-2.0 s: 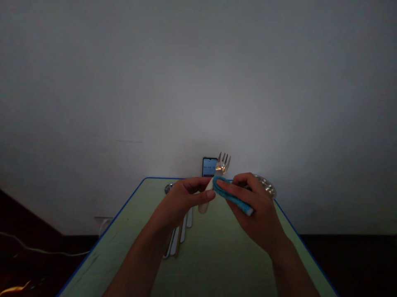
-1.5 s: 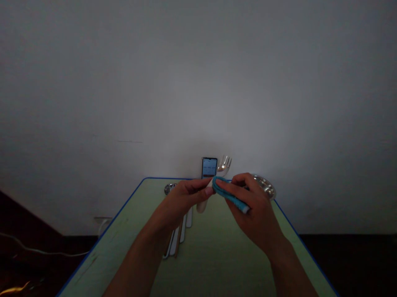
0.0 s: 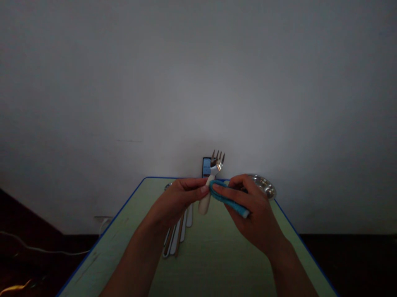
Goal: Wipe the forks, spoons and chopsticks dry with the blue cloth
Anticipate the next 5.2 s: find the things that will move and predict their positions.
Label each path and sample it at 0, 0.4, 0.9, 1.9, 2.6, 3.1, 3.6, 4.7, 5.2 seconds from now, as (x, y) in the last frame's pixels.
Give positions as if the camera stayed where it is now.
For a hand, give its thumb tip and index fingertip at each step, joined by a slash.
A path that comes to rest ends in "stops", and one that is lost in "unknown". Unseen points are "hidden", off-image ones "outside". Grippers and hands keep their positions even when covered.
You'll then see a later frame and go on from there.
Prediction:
white-handled fork: (210, 181) (209, 178) (208, 176) (206, 172) (205, 171) (205, 169) (206, 171) (212, 182) (212, 183)
blue cloth: (228, 199) (227, 200) (225, 203) (223, 208) (222, 210) (220, 214) (222, 212) (229, 193) (229, 194)
left hand: (210, 190)/(216, 179) (210, 186)/(214, 177) (209, 184)/(213, 175) (207, 178)/(210, 172) (206, 177)/(210, 170) (205, 175)/(210, 168) (208, 178)/(210, 169) (214, 191)/(218, 178) (214, 189)/(218, 179)
right hand: (230, 201)/(214, 186) (228, 203)/(212, 187) (227, 206)/(209, 192) (226, 210)/(206, 201) (227, 213)/(205, 205) (225, 216)/(203, 211) (226, 216)/(205, 208) (231, 199)/(219, 178) (231, 200)/(217, 180)

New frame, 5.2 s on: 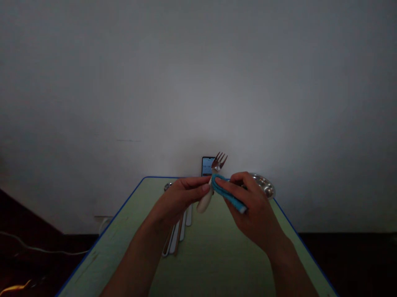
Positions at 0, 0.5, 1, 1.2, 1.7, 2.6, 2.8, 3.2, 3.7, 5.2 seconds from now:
white-handled fork: (212, 181) (211, 180) (209, 178) (209, 177) (206, 175) (204, 172) (204, 171) (204, 171) (206, 171) (212, 181)
blue cloth: (228, 192) (227, 195) (225, 197) (224, 198) (223, 200) (222, 205) (220, 206) (219, 208) (219, 211) (227, 192)
left hand: (213, 188)/(217, 178) (211, 186)/(215, 176) (210, 184)/(213, 174) (209, 182)/(212, 173) (208, 179)/(210, 171) (207, 174)/(210, 169) (206, 173)/(208, 168) (205, 172)/(208, 166) (207, 174)/(210, 167) (214, 188)/(218, 177)
right hand: (230, 198)/(217, 179) (230, 200)/(214, 183) (228, 202)/(211, 185) (227, 203)/(210, 187) (227, 205)/(208, 190) (225, 208)/(206, 196) (224, 209)/(205, 199) (224, 209)/(202, 202) (224, 213)/(203, 206) (230, 197)/(217, 177)

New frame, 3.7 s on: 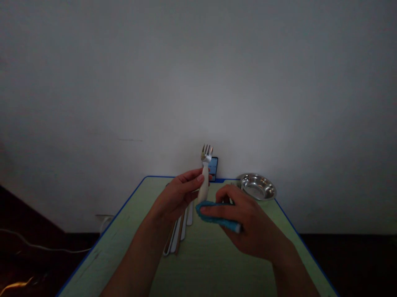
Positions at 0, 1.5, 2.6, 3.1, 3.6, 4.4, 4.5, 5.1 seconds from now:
white-handled fork: (205, 174) (211, 185) (211, 185) (209, 183) (209, 183) (207, 181) stops
blue cloth: (218, 216) (226, 197) (225, 198) (225, 200) (225, 201) (224, 204) (223, 205) (221, 209)
left hand: (206, 178)/(209, 170) (213, 193)/(217, 181) (212, 191)/(214, 181) (211, 189)/(211, 180) (210, 188)/(210, 180) (209, 184)/(209, 176) (209, 184)/(209, 176) (208, 180)/(209, 174)
right hand: (223, 219)/(201, 212) (229, 202)/(216, 182) (228, 203)/(214, 183) (227, 205)/(212, 187) (226, 206)/(212, 188) (227, 209)/(208, 193) (227, 210)/(208, 194) (225, 215)/(205, 200)

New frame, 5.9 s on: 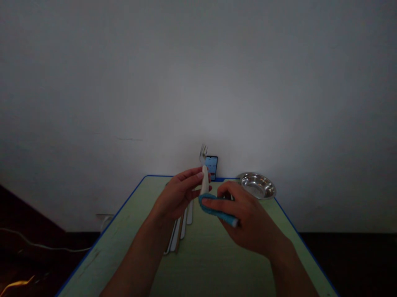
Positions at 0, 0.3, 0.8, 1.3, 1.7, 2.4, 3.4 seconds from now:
white-handled fork: (205, 174) (204, 173) (201, 174) (198, 177) (201, 178) (212, 186) (218, 192)
blue cloth: (218, 210) (217, 210) (221, 204) (229, 195) (242, 194) (261, 190) (271, 184)
left hand: (205, 176)/(208, 169) (204, 174)/(208, 168) (200, 175)/(205, 169) (198, 178)/(204, 172) (201, 181)/(205, 173) (213, 187)/(214, 183) (219, 191)/(218, 189)
right hand: (222, 214)/(203, 203) (221, 213)/(202, 203) (222, 208)/(205, 195) (225, 195)/(216, 180) (235, 186)/(230, 173) (258, 178)/(255, 165) (267, 172)/(268, 159)

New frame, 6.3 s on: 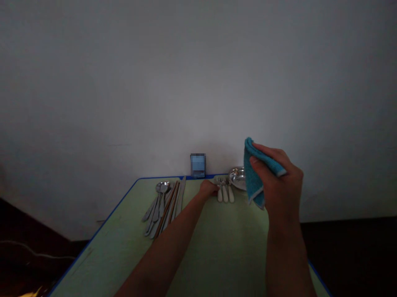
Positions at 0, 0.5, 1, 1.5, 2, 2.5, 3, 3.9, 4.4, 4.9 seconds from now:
right hand: (256, 158)/(255, 146) (253, 158)/(253, 146) (251, 159)/(252, 146) (250, 160)/(251, 147) stops

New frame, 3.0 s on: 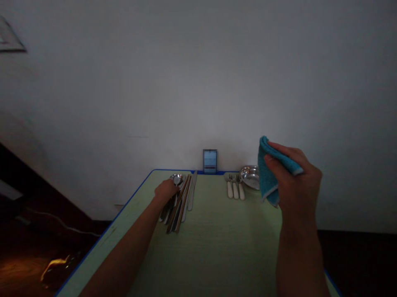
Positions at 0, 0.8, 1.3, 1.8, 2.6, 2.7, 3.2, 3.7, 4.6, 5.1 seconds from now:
blue cloth: (272, 169) (272, 169) (271, 169) (270, 170) (266, 172) (265, 172) (262, 174) (258, 172) (232, 176) (232, 177)
steel spoon: hidden hidden hidden hidden (191, 183) (194, 183) (208, 178) (218, 174) (205, 169) (205, 168)
right hand: (268, 157)/(272, 144) (269, 156)/(270, 144) (268, 157)/(270, 144) (267, 157)/(269, 145) (262, 159)/(262, 147) (262, 159)/(261, 147) (259, 161)/(256, 150) (255, 166)/(248, 153) (238, 181)/(222, 166) (241, 183)/(222, 166)

